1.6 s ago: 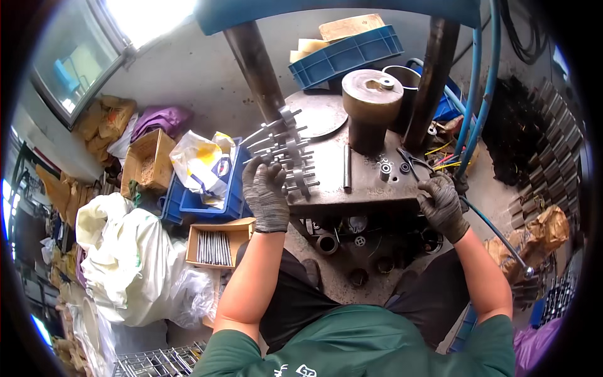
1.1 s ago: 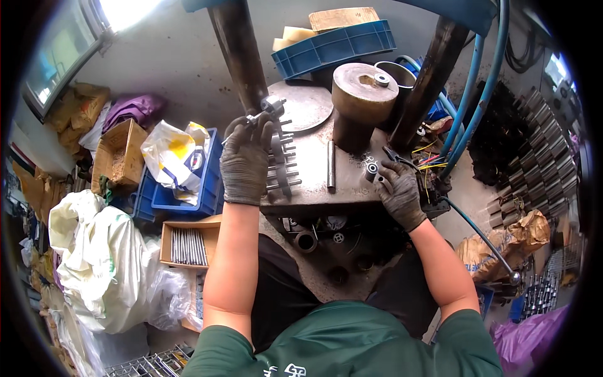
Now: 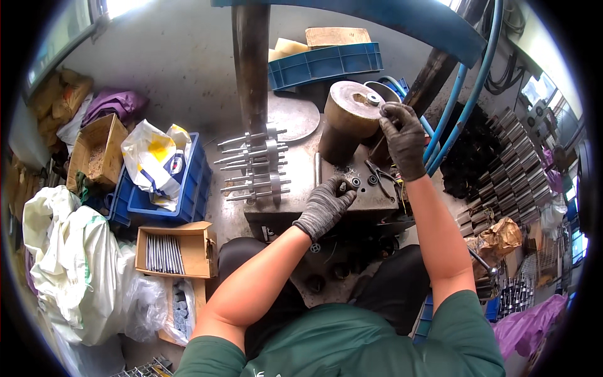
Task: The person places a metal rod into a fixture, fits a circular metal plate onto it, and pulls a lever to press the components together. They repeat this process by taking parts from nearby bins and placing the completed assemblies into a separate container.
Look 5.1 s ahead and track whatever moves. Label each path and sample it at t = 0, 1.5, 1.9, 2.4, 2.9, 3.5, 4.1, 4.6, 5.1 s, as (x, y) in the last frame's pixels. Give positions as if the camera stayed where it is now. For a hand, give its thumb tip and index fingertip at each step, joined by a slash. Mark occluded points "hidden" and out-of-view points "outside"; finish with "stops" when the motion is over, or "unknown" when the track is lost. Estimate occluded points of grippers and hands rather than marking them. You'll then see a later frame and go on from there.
metal shaft with round rotor: (342, 188) (356, 77) (360, 79) (358, 78) (365, 80) stops
blue lever with ball knob: (477, 256) (477, 256) (477, 256) (477, 256) (458, 233) (441, 250) stops
small ring bearing: (383, 109) (365, 97) (365, 97) hidden hidden hidden hidden hidden hidden
left hand: (354, 195)/(349, 190) (370, 86)/(367, 66) (376, 89)/(370, 67) (375, 87)/(368, 66) (381, 91)/(374, 69) (380, 91)/(374, 71) (379, 90)/(373, 69) (384, 87)/(379, 73) (382, 87)/(376, 69)
right hand: (383, 120)/(384, 111) (365, 202)/(362, 198) (357, 221)/(353, 215) (364, 238)/(356, 229) (441, 268)/(440, 248) (445, 299)/(446, 290) (447, 297)/(448, 294) (453, 292)/(451, 283) (452, 294)/(450, 284)

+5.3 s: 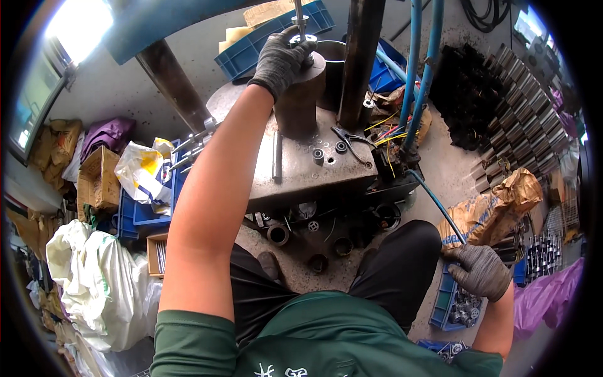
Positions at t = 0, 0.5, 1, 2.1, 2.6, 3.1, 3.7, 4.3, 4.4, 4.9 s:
metal shaft with round rotor: (302, 41) (301, 40) (300, 40) (378, 239) (473, 289) (473, 373) hidden hidden hidden hidden
metal shaft with round rotor: hidden hidden hidden hidden hidden hidden hidden (219, 143) (218, 145) (294, 185)
blue lever with ball knob: (443, 212) (443, 210) (458, 171) (456, 205) stops
small ring bearing: hidden hidden hidden hidden hidden hidden hidden (316, 155) (314, 156) (308, 110)
left hand: (315, 44)/(306, 29) (313, 44)/(307, 38) (313, 43)/(307, 39) (366, 237)/(389, 217) (348, 238)/(363, 226) (342, 225)/(354, 215) (244, 168)/(240, 151) (194, 157)/(201, 152) (194, 151)/(200, 146) (301, 181)/(301, 163)
right hand: (451, 269)/(449, 255) (452, 265)/(449, 251) (499, 137)/(500, 120) (393, 285)/(424, 247) (471, 282)/(479, 274) (470, 368)/(473, 368) (418, 248)/(419, 236) (328, 164)/(326, 153) (326, 164)/(324, 157) (326, 115)/(327, 106)

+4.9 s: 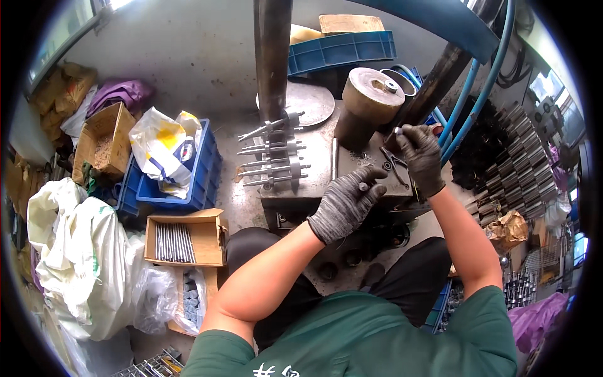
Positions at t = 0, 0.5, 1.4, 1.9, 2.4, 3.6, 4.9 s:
metal shaft with round rotor: (363, 191) (365, 194) (364, 186) (369, 176) (368, 180) (381, 60) (388, 66)
blue lever with ball knob: (473, 231) (473, 231) (473, 231) (473, 231) (473, 231) (464, 222) (451, 236)
small ring bearing: (399, 131) (403, 88) (383, 84) (376, 81) hidden (393, 84) hidden
left hand: (384, 189)/(382, 174) (378, 171)/(378, 172) (379, 201)/(371, 174) (381, 192)/(375, 168) (381, 193)/(373, 170) (392, 72)/(386, 54) (403, 76)/(395, 57)
right hand: (399, 138)/(401, 131) (406, 94)/(406, 88) (394, 162)/(400, 144) (380, 85)/(375, 73) (376, 77)/(381, 75) (475, 233)/(481, 217) (458, 284)/(460, 273)

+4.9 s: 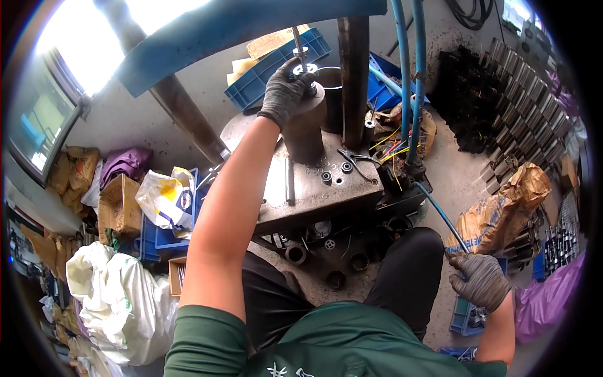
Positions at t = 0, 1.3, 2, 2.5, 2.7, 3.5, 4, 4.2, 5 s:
blue lever with ball knob: (446, 219) (455, 208) (454, 203) (449, 220) (452, 219) (452, 222) (452, 223) (452, 221) (459, 190)
right hand: (454, 278)/(457, 263) (478, 228)/(482, 208) (485, 211)/(487, 195) (466, 278)/(463, 269) (466, 275)/(463, 265) (465, 282)/(462, 271) (464, 282)/(462, 273) (465, 280)/(463, 271) (491, 175)/(493, 157)

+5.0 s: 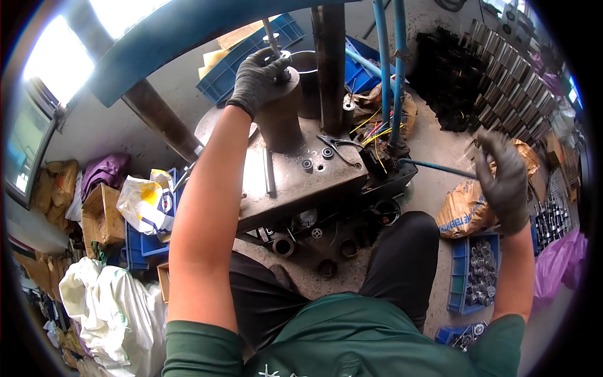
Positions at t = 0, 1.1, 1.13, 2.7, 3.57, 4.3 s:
metal shaft with round rotor: (279, 57) (389, 243) (429, 263) hidden hidden hidden
metal shaft with round rotor: hidden hidden hidden hidden (205, 154) (278, 183)
blue lever with ball knob: (449, 170) (467, 196) stops
small ring bearing: (327, 153) (327, 153) (327, 153) (327, 153) (330, 154) (278, 73)
left hand: (297, 63)/(287, 51) (391, 234)/(404, 205) (407, 260)/(429, 235) (292, 86)/(289, 73) (186, 192)/(192, 188) (266, 169)/(272, 165)
right hand: (484, 154)/(485, 135) (432, 275)/(475, 233) (425, 291)/(473, 245) (417, 243)/(416, 230) (334, 163)/(338, 159) (284, 75)/(290, 66)

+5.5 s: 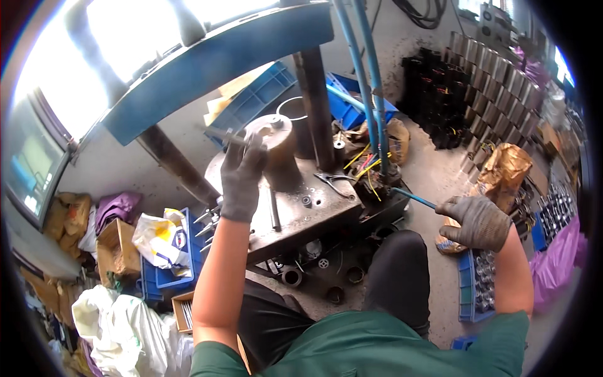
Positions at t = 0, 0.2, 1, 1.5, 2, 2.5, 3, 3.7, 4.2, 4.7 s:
metal shaft with round rotor: (251, 144) (250, 110) (265, 109) (264, 107) (265, 106) (266, 107) (266, 108) (268, 108) (269, 108) (305, 190)
blue lever with ball knob: (429, 204) (419, 203) (420, 202) (419, 218) (420, 216) (422, 216) (420, 215) (418, 195) (414, 159) hidden
left hand: (261, 152)/(253, 135) (264, 112)/(251, 101) (274, 110)/(262, 95) (273, 110)/(261, 95) (275, 109)/(263, 94) (276, 110)/(263, 94) (275, 109)/(268, 101) (277, 109)/(270, 102) (280, 111)/(273, 101) (321, 198)/(313, 178)
right hand: (445, 228)/(443, 209) (437, 230)/(435, 210) (439, 233)/(437, 216) (440, 271)/(438, 256) (442, 263)/(438, 251) (442, 263)/(438, 249) (443, 262)/(439, 248) (453, 179)/(452, 161) (408, 87)/(413, 81) (432, 142)/(439, 133)

